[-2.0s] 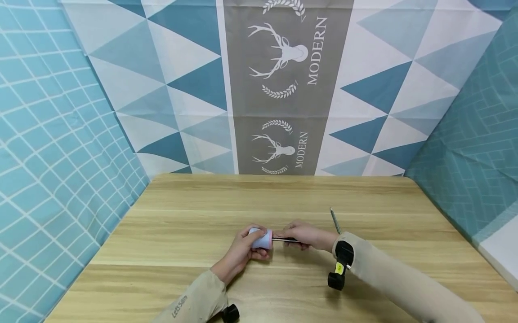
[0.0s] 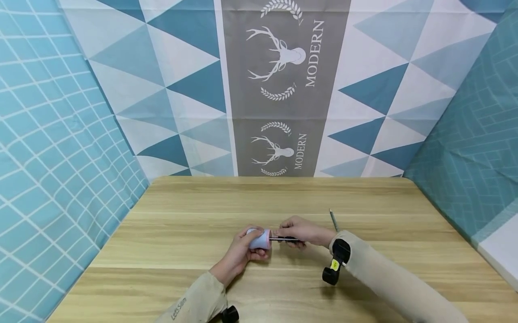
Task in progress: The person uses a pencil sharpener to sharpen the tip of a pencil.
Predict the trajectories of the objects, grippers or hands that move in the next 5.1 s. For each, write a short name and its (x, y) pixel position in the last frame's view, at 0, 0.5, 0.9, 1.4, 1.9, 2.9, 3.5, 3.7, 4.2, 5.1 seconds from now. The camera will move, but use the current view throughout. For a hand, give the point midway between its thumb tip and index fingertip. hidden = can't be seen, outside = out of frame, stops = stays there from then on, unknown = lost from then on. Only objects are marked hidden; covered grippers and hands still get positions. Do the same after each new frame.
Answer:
right hand: (275, 240) (274, 244) (273, 246) (274, 246) (277, 241) (276, 242) (273, 243) (273, 243) (277, 244) (291, 240)

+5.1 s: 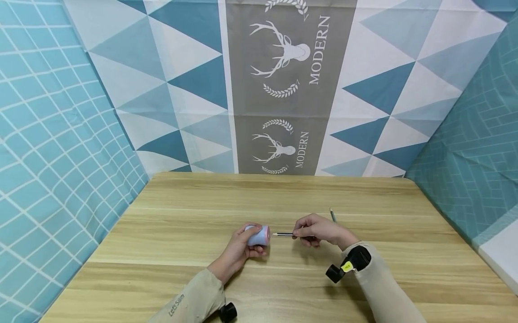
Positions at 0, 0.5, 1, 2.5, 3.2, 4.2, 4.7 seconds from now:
right hand: (291, 239) (281, 241) (273, 240) stops

